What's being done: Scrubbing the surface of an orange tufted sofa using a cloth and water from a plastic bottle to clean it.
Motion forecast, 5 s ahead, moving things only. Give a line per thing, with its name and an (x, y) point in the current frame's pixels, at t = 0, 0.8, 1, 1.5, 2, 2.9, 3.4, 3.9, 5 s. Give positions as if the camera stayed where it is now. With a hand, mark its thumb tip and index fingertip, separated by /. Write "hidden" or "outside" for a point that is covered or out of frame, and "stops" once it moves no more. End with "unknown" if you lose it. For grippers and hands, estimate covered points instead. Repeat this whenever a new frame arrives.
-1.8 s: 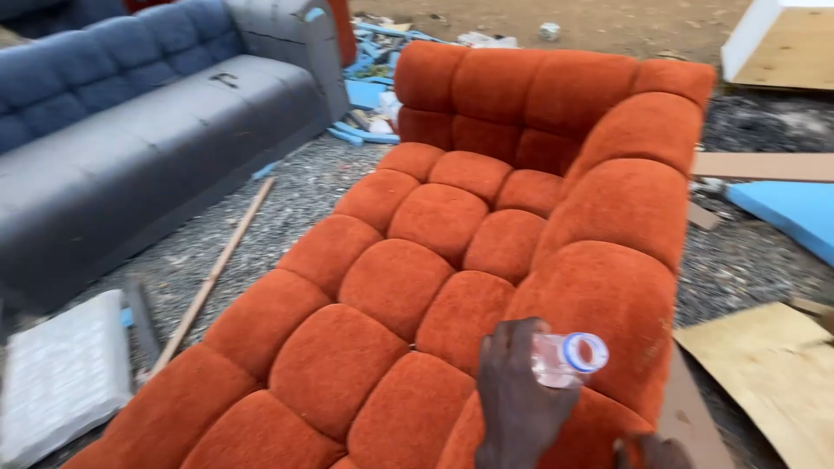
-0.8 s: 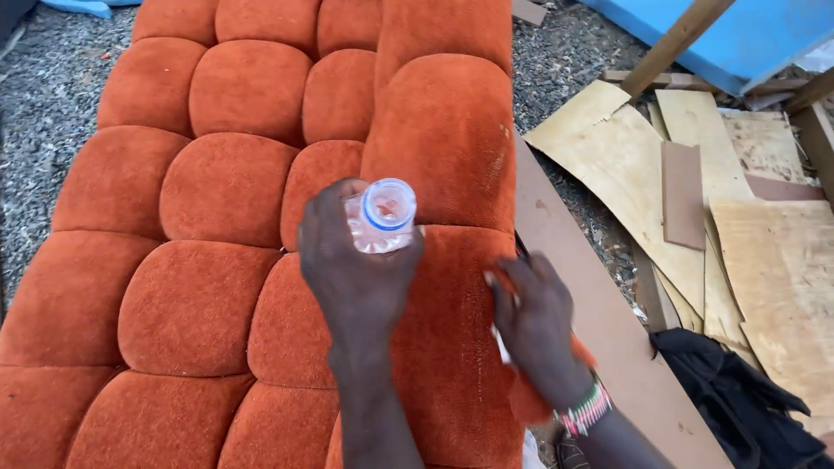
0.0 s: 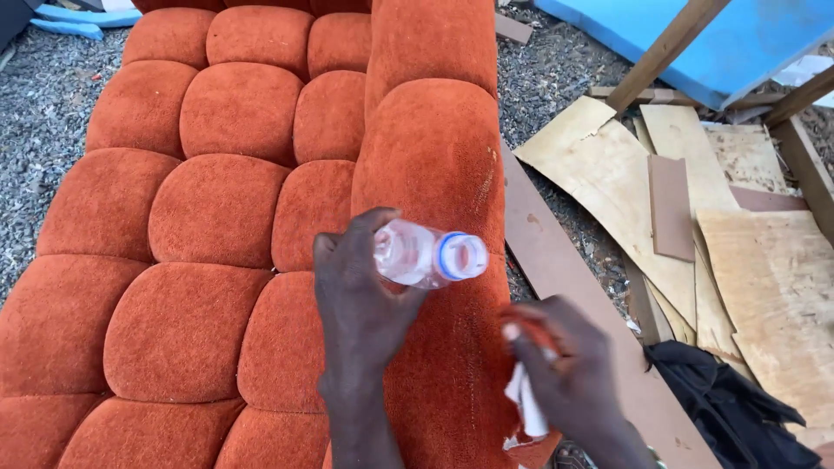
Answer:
clear plastic bottle: (414, 255) (406, 286) (421, 283) (430, 297) (416, 327) (415, 341) (429, 301) (401, 260) (392, 244)
orange and white cloth: (529, 380) (539, 361) (558, 366) (544, 369) (533, 400) (536, 403) (550, 384) (523, 221) (510, 222)
left hand: (433, 271)/(394, 214) (394, 304)/(429, 244) (409, 301)/(447, 246) (433, 313)/(460, 265) (452, 326)/(464, 319) (479, 329)/(475, 326) (427, 332)/(466, 263) (415, 287)/(399, 217) (415, 252)/(369, 215)
right hand: (514, 331)/(501, 308) (563, 314)/(562, 282) (557, 318)/(577, 298) (558, 317)/(559, 293) (552, 343)/(549, 327) (547, 363)/(539, 348) (571, 321)/(566, 303) (524, 172)/(522, 159) (493, 174)/(491, 167)

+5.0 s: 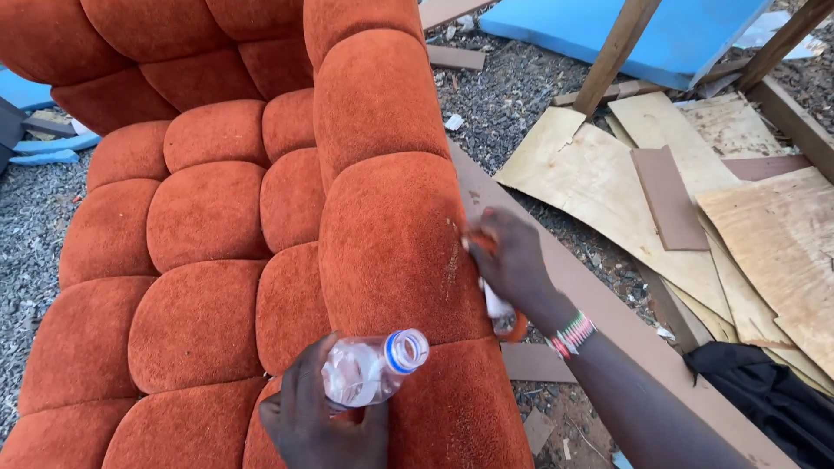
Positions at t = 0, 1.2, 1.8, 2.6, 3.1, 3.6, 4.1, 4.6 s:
clear plastic bottle: (362, 369) (331, 374) (331, 373) (331, 369) (336, 373) stops
orange and white cloth: (496, 289) (507, 267) (499, 266) (497, 265) (511, 301) (508, 305) (497, 276) (492, 267)
left hand: (390, 372)/(330, 341) (366, 371)/(308, 350) stops
right hand: (466, 241)/(462, 234) (464, 240)/(462, 239) (461, 218)/(454, 221) (462, 226)/(458, 225) (468, 253)/(466, 254) (473, 259)/(464, 266) (457, 226)/(451, 231) (457, 217)/(446, 220)

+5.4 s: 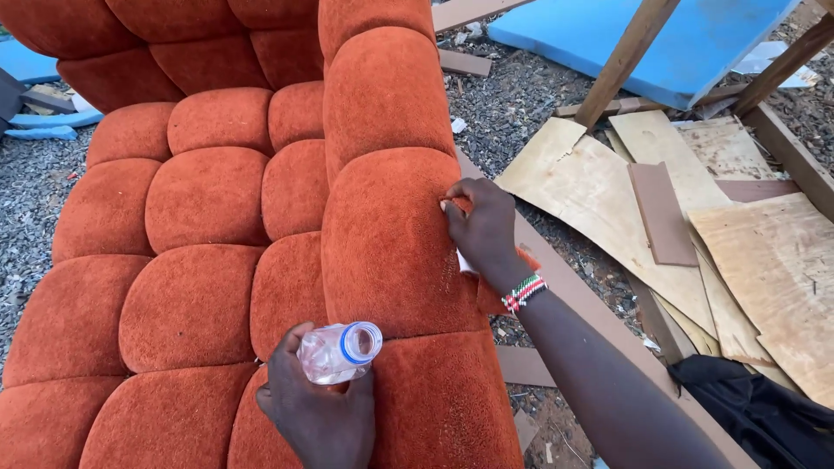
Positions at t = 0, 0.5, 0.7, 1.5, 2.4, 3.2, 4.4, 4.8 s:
orange and white cloth: (480, 261) (481, 264) (493, 318) (500, 297) (501, 311) (501, 331) (491, 276) (487, 256)
right hand: (450, 208)/(450, 206) (454, 213)/(449, 208) (465, 259)/(461, 256) (466, 247)/(459, 250) (470, 251)/(464, 253) (460, 270)/(455, 262) (465, 223)/(459, 228) (461, 209)/(453, 210)

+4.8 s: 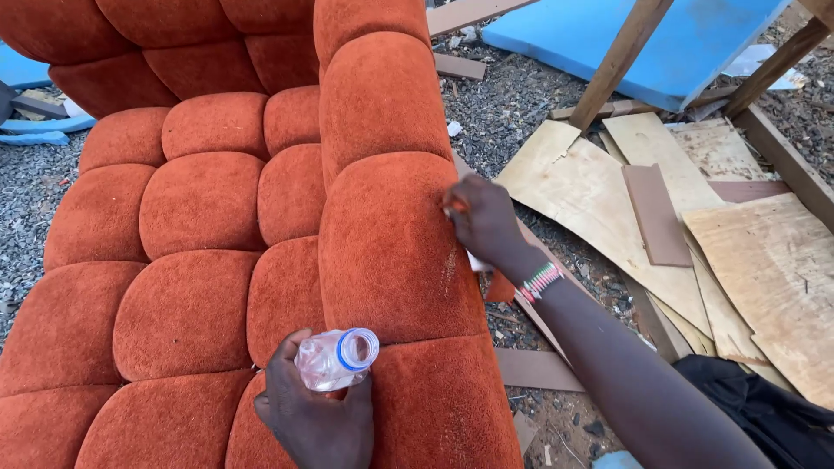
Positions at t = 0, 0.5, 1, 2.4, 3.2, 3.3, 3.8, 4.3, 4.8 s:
clear plastic bottle: (330, 361) (336, 359) (337, 364) (335, 362) (336, 363) (334, 363) (336, 360) (360, 352) (367, 353)
orange and white cloth: (486, 261) (494, 278) (519, 308) (513, 258) (518, 281) (511, 292) (501, 308) (557, 399) (579, 429)
left hand: (364, 369)/(306, 342) (365, 364)/(307, 340) (366, 376)/(309, 339) (365, 368)/(309, 340) (365, 376)/(309, 341) (365, 378)/(309, 341) (365, 369)/(308, 340) (394, 363)/(336, 321) (398, 361)/(342, 320)
right hand: (459, 214)/(452, 215) (467, 233)/(459, 240) (485, 255)/(476, 257) (465, 222)/(455, 215) (495, 237)/(489, 229) (483, 247)/(476, 243) (478, 258)/(471, 242) (518, 311)/(494, 328) (558, 325)/(557, 363)

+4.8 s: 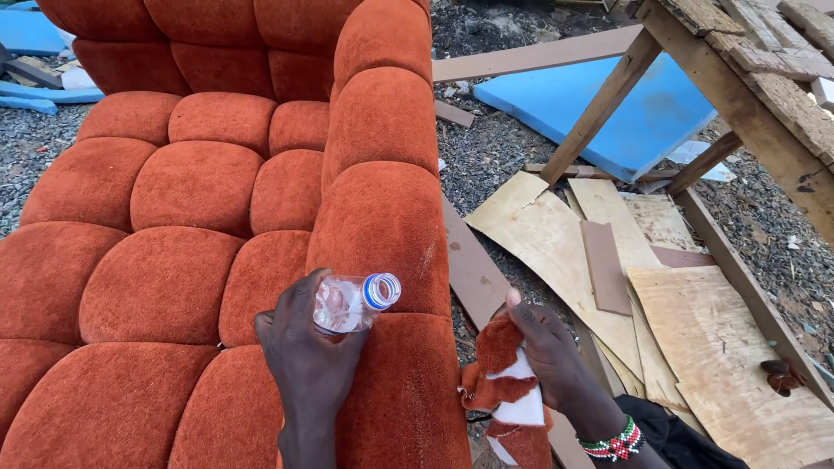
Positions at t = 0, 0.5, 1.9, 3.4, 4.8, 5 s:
clear plastic bottle: (345, 304) (347, 305) (375, 326) (334, 353) (326, 315) (327, 317)
orange and white cloth: (508, 386) (491, 378) (473, 344) (457, 390) (473, 270) (466, 299)
left hand: (369, 315)/(329, 273) (366, 322)/(330, 273) (382, 338)/(370, 284) (348, 376)/(363, 310) (343, 339)/(307, 282) (347, 338)/(310, 283)
right hand: (502, 302)/(497, 333) (483, 322)/(473, 309) (470, 300)/(473, 282) (452, 366)/(454, 340) (437, 282)/(427, 277) (441, 250)/(434, 245)

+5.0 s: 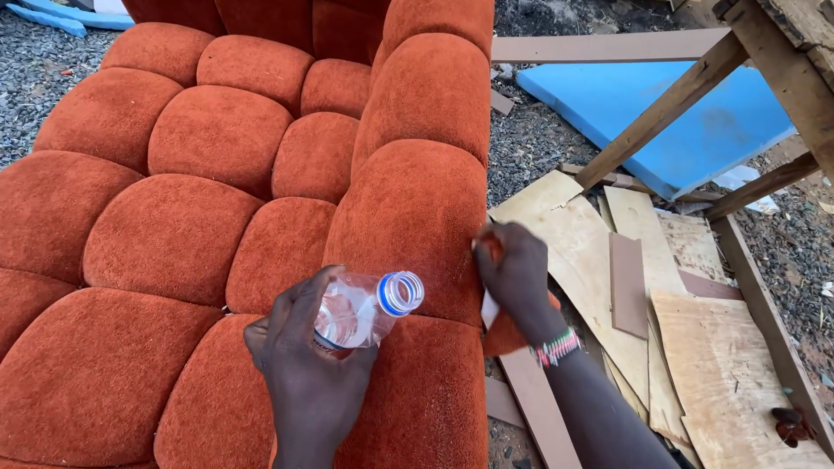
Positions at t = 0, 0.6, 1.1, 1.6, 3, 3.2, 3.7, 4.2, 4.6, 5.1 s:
clear plastic bottle: (353, 310) (357, 310) (361, 306) (359, 305) (365, 312) (369, 314) (370, 311) (369, 303) stops
orange and white cloth: (500, 306) (513, 296) (521, 305) (510, 267) (498, 271) (499, 306) (494, 271) (498, 453) (511, 415) (505, 393)
right hand: (481, 248)/(474, 241) (463, 292)/(457, 283) (459, 280)/(454, 274) (468, 289)/(462, 281) (485, 221)/(483, 217) (486, 242)/(482, 240) (485, 221)/(480, 215) (445, 413)/(441, 413) (438, 411)/(430, 406) (435, 404)/(431, 405)

